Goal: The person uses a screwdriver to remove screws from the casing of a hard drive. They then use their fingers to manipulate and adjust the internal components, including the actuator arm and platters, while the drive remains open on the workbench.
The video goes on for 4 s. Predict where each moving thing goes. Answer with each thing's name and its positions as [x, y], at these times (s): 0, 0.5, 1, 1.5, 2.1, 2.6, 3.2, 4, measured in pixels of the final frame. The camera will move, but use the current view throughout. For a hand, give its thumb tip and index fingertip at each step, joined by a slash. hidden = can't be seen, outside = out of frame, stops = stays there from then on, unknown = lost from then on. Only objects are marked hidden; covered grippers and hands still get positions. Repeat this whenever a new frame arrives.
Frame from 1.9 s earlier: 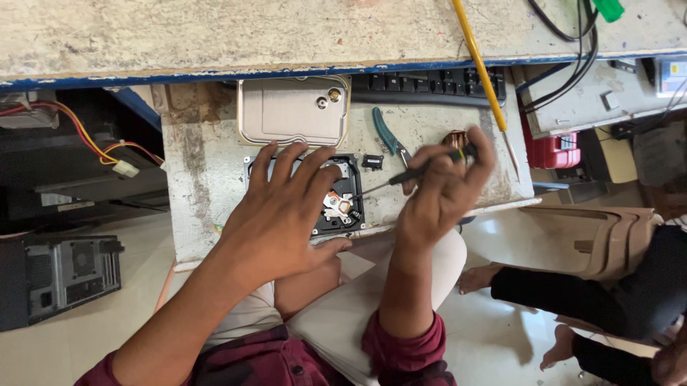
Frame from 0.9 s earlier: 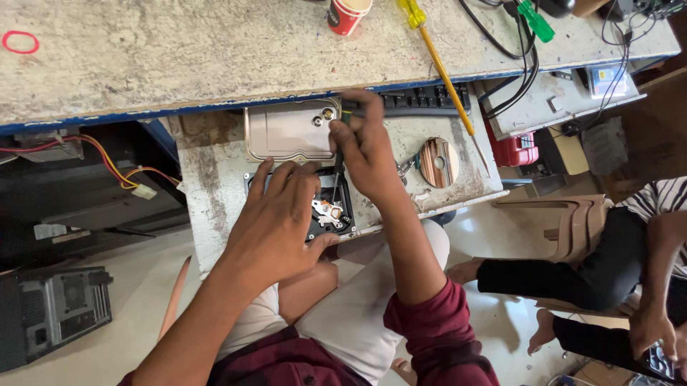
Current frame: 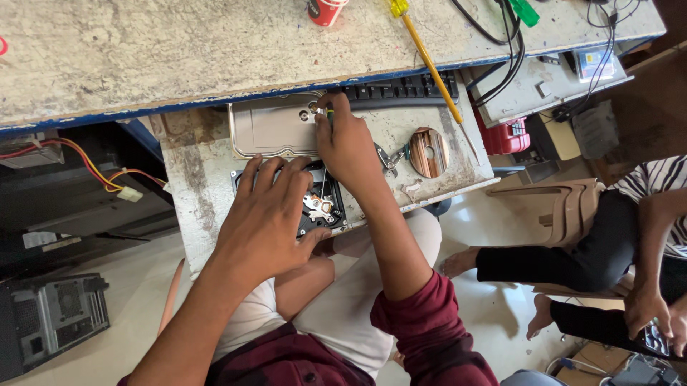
dark green screwdriver: [326, 155] [330, 150] [335, 154] [334, 155] [344, 154] [330, 157] [332, 159] [346, 151]
left hand: [321, 235]/[304, 178] [322, 235]/[303, 179] [323, 234]/[303, 179] [323, 235]/[303, 176] [326, 235]/[303, 182] [326, 233]/[305, 181] [323, 234]/[303, 187] [326, 236]/[311, 193]
right hand: [320, 117]/[324, 103] [326, 116]/[329, 107] [331, 113]/[335, 99] [334, 115]/[337, 101] [342, 111]/[349, 100] [321, 123]/[327, 107] [325, 122]/[332, 104] [347, 113]/[355, 99]

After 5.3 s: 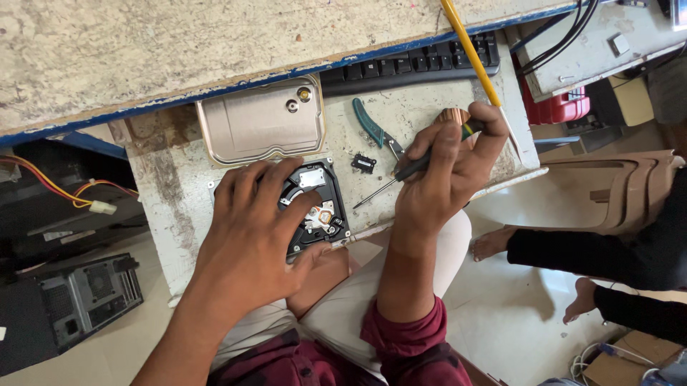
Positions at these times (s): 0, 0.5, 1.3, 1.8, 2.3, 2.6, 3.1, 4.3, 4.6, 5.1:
dark green screwdriver: [411, 169] [368, 185] [371, 192] [386, 171] [372, 168] [373, 160] [393, 169] [363, 202] [395, 193] [386, 182]
left hand: [321, 250]/[314, 200] [322, 250]/[307, 189] [324, 249]/[295, 186] [334, 248]/[296, 182] [336, 242]/[298, 182] [328, 245]/[298, 184] [322, 246]/[302, 186] [319, 252]/[303, 186] [319, 252]/[303, 187] [309, 251]/[300, 184]
right hand: [453, 126]/[463, 113] [383, 163]/[406, 145] [400, 175]/[421, 167] [420, 139]/[433, 134] [395, 142]/[413, 130] [389, 127]/[408, 111] [429, 141]/[443, 124] [381, 181]/[410, 135] [444, 161]/[463, 116] [420, 155]/[438, 120]

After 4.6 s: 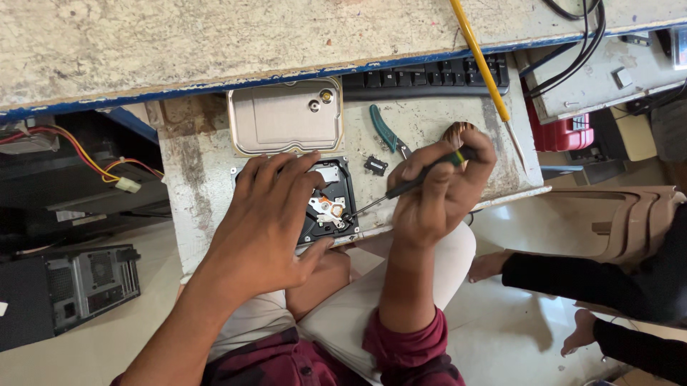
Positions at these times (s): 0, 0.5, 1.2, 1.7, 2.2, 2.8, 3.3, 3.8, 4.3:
dark green screwdriver: [404, 188] [395, 180] [405, 205] [355, 208] [344, 203] [380, 200] stops
open black hard drive: [299, 202] [300, 201] [289, 201] stops
silver actuator arm: [327, 208] [327, 208] [327, 208] [317, 202] [316, 199] [320, 202] stops
left hand: [326, 246]/[316, 181] [317, 242]/[315, 176] [291, 252]/[262, 147] [288, 251]/[266, 150] [293, 249]/[279, 162] [304, 250]/[298, 191] [302, 248]/[300, 201] [301, 247]/[301, 201] [301, 248]/[300, 194]
right hand: [451, 157]/[469, 121] [428, 154]/[446, 125] [371, 210]/[395, 186] [316, 212]/[331, 185] [314, 210]/[332, 183] [341, 226]/[359, 185] [342, 228]/[361, 186] [341, 226]/[360, 190] [341, 227]/[356, 191]

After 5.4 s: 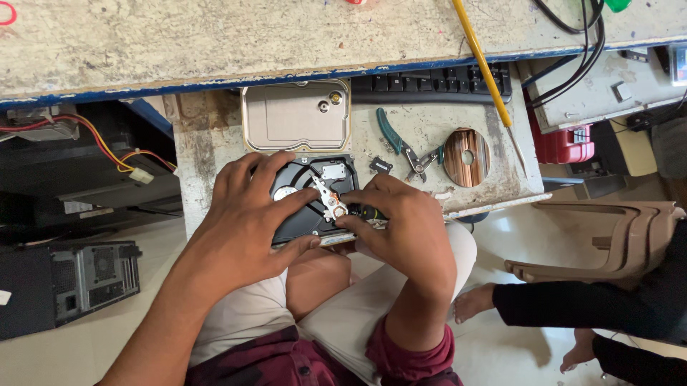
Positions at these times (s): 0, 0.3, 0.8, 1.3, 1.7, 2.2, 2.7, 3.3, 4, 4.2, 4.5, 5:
dark green screwdriver: [370, 213] [361, 213] [360, 211] [375, 218] [372, 221] [375, 213] [369, 212] [352, 216] [349, 211] [347, 212] [341, 210] [372, 210]
left hand: [313, 244]/[314, 196] [312, 245]/[315, 199] [311, 245]/[311, 192] [296, 208]/[322, 186] [304, 195]/[324, 189] [308, 193]/[322, 184] [308, 194]/[323, 178] [306, 203]/[320, 159] [306, 250]/[290, 155] [307, 249]/[290, 156] [307, 248]/[291, 157] [307, 253]/[283, 154]
right hand: [341, 222]/[345, 198] [325, 220]/[343, 196] [332, 219]/[338, 194] [343, 220]/[354, 205] [349, 220]/[353, 209] [355, 218]/[356, 210] [354, 221]/[356, 209] [336, 211]/[331, 193] [360, 215]/[328, 169] [348, 217]/[329, 172] [350, 216]/[327, 168] [355, 208]/[355, 191]

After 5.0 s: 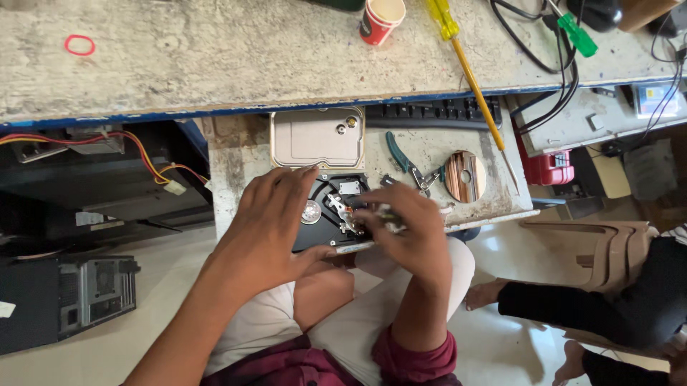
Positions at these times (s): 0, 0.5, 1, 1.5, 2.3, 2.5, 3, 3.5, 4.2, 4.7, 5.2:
dark green screwdriver: [386, 216] [439, 213] [407, 177] [421, 177] [399, 178] [398, 171] [384, 173] [391, 173] [391, 173] [391, 176] [395, 178]
right hand: [371, 214]/[373, 199] [506, 191]/[452, 179] [422, 177]/[423, 179] [426, 180]/[450, 156] [402, 167]/[434, 133] [398, 163]/[431, 131] [382, 165]/[409, 131] [384, 166]/[416, 130] [381, 169]/[413, 134] [381, 173]/[413, 140] [382, 175]/[419, 144]

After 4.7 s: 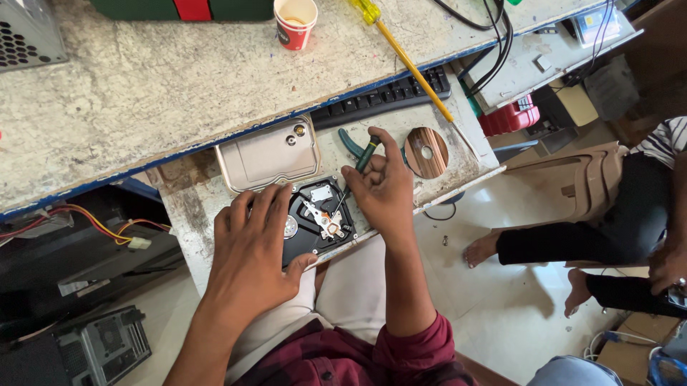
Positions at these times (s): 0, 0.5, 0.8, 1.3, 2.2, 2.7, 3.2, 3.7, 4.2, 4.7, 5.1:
small round silver spindle clamp: [290, 226] [290, 226] [290, 226] [290, 226] [290, 226] [290, 226] [291, 227] [262, 223] [229, 219] hidden hidden
left hand: [312, 259]/[284, 186] [311, 259]/[283, 188] [310, 260]/[284, 187] [313, 260]/[285, 189] [316, 263]/[282, 182] [317, 267]/[290, 189] [289, 237]/[285, 217] [234, 223]/[231, 200] [267, 235]/[266, 207] [287, 250]/[279, 234] [292, 256]/[296, 228]
right hand: [346, 171]/[370, 131] [348, 172]/[377, 133] [348, 172]/[375, 133] [339, 174]/[364, 134] [340, 172]/[371, 128] [355, 167]/[386, 127] stops

